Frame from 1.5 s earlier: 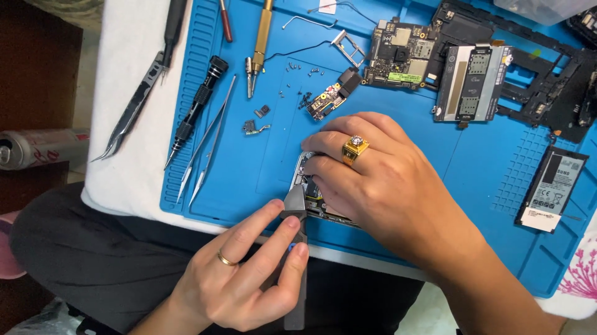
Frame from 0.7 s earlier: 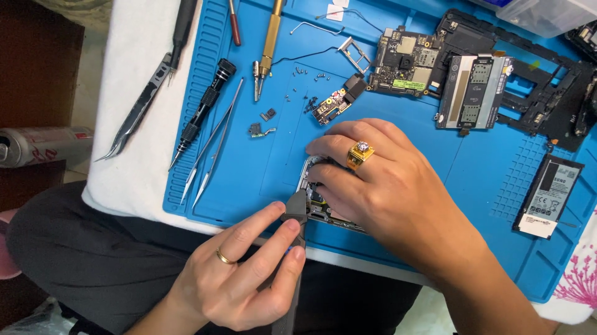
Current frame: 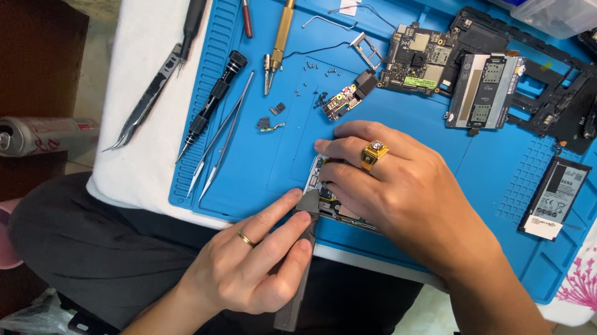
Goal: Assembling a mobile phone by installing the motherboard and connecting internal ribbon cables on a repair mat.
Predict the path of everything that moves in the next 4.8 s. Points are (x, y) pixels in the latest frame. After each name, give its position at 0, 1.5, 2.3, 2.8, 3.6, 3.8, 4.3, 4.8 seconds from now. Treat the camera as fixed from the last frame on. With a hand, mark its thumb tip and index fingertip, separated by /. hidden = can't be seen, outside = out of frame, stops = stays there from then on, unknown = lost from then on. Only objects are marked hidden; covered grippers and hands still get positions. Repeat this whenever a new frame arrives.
gray iFixit pry tool: (300, 256) (299, 257) (141, 87) (167, 107) stops
tiny black module with gold connector: hidden hidden hidden hidden (312, 195) (307, 198) (219, 248) (109, 315)
left hand: (313, 249)/(303, 251) (309, 244)/(301, 247) (153, 114)/(116, 68) (323, 185)/(313, 170) (311, 197)/(302, 196) (304, 197)/(296, 198) (213, 250)/(218, 236) (110, 323)/(101, 294)
right hand: (324, 177)/(325, 176) (332, 183)/(330, 181) (329, 176)/(329, 174) (330, 180)/(331, 171) (339, 190)/(332, 166) (334, 190)/(325, 172) (330, 183)/(328, 173) (334, 182)/(325, 167)

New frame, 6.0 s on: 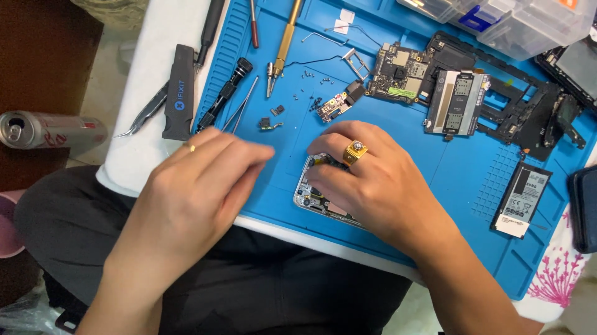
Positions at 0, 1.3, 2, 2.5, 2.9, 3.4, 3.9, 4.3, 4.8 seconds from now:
silver phone chassis: (326, 199) (326, 199) (326, 199) (326, 199) (326, 199) (326, 199) (326, 199) (334, 192) (336, 190)
blue L-shaped motherboard: hidden hidden (329, 180) (344, 187) (353, 191) (353, 191) (353, 191) (343, 171) (332, 184)
small sensor flex cable: hidden hidden hidden (315, 160) (317, 163) (322, 92) (326, 22) stops
left hand: (261, 164)/(266, 159) (306, 207)/(301, 170) (305, 209)/(299, 174) (299, 177)/(300, 159) (309, 173)/(304, 176) (322, 17)/(320, 13) (333, 1)/outside (291, 136)/(299, 131) (291, 151)/(297, 145)
right hand: (313, 166)/(317, 172) (311, 166)/(315, 169) (317, 153)/(315, 152) (325, 161)/(324, 165) (330, 160)/(327, 163) (425, 115)/(416, 112) (379, 132)/(370, 129) (336, 212)/(366, 191) (340, 222)/(354, 209)

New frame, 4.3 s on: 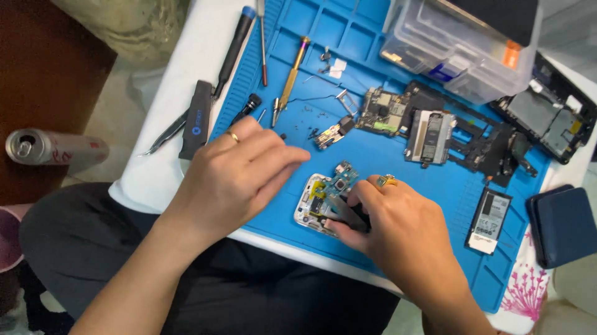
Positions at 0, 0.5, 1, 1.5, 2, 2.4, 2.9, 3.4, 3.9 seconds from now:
silver phone chassis: (331, 210) (334, 208) (340, 210) (343, 217) (347, 212) (345, 214) stops
blue L-shaped motherboard: (340, 191) (330, 202) (323, 205) (315, 212) (322, 201) (321, 204) (320, 206) stops
left hand: (298, 159)/(304, 155) (297, 171)/(302, 166) (321, 202)/(332, 180) (319, 202)/(327, 183) (319, 198)/(326, 174) (318, 195)/(326, 185) (315, 195)/(325, 188) (311, 195)/(320, 186) (309, 196)/(310, 186)
right hand: (333, 228)/(359, 209) (337, 236)/(349, 225) (336, 233)/(343, 223) (357, 201)/(353, 193) (341, 188)/(337, 174) (325, 184)/(332, 179) (320, 183)/(333, 180) (322, 181)/(333, 181) (327, 181)/(328, 179)

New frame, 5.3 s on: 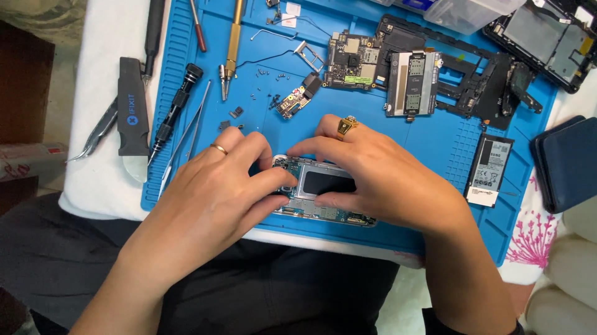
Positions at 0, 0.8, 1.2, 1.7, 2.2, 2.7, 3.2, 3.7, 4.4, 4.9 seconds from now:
silver phone chassis: (326, 191) (313, 194) (307, 193) (307, 191) (304, 194) (311, 193) (310, 196) (308, 194) (310, 184) (315, 181)
blue L-shaped motherboard: (291, 189) (290, 192) (287, 177) (285, 173) (286, 174) (294, 173) (293, 174) (291, 174) (292, 162) (297, 163)
left hand: (282, 199)/(281, 186) (286, 208)/(287, 170) (281, 180)/(280, 132) (284, 177)/(286, 135) (279, 182)/(296, 142) (288, 186)/(294, 132) (287, 188)/(299, 138) (285, 187)/(297, 138) (284, 181)/(290, 123) (282, 171)/(287, 125)
right hand: (318, 209)/(292, 158) (306, 225)/(320, 181) (303, 173)/(304, 172) (301, 166)/(320, 170) (298, 171)/(320, 167) (301, 167)/(324, 162) (301, 170)/(321, 162) (304, 173)/(321, 161) (293, 184)/(305, 147) (296, 184)/(314, 146)

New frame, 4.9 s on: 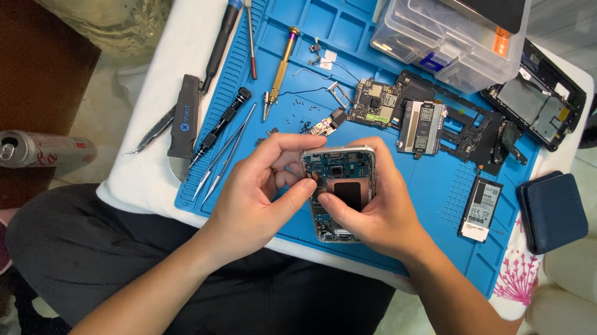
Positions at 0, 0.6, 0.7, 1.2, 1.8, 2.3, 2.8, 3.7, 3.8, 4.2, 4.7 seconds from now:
left hand: (313, 181)/(322, 144) (313, 186)/(320, 158) (314, 187)/(321, 159) (303, 178)/(317, 148) (303, 179)/(318, 144) (305, 180)/(321, 144) (307, 181)/(320, 147) (315, 188)/(328, 144) (316, 188)/(327, 146) (313, 188)/(320, 156) (309, 189)/(316, 161)

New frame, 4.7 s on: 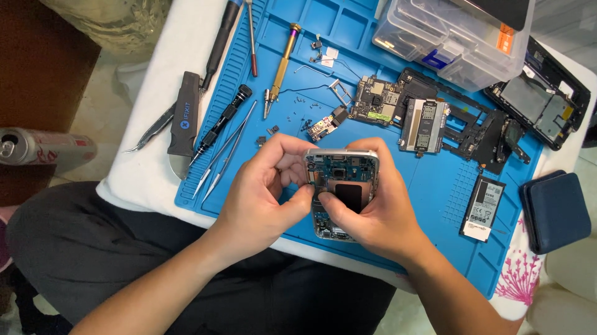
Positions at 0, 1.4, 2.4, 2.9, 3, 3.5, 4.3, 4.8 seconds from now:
silver phone chassis: (341, 195) (334, 184) (336, 193) (329, 189) (327, 190) (328, 181) (353, 168) (373, 168)
blue L-shaped motherboard: (327, 177) (318, 165) (324, 177) (318, 168) (316, 169) (324, 153) (351, 140) (379, 151)
left hand: (310, 187)/(317, 159) (308, 177)/(308, 146) (311, 188)/(318, 155) (314, 182)/(316, 138) (311, 180)/(315, 136) (307, 175)/(308, 128) (315, 183)/(327, 145) (321, 187)/(334, 158)
right hand: (321, 196)/(342, 164) (370, 162)/(332, 150) (365, 174)/(348, 170) (350, 167)/(336, 162) (347, 170)/(331, 158) (351, 160)/(342, 152) (332, 183)/(349, 136) (340, 178)/(351, 153)

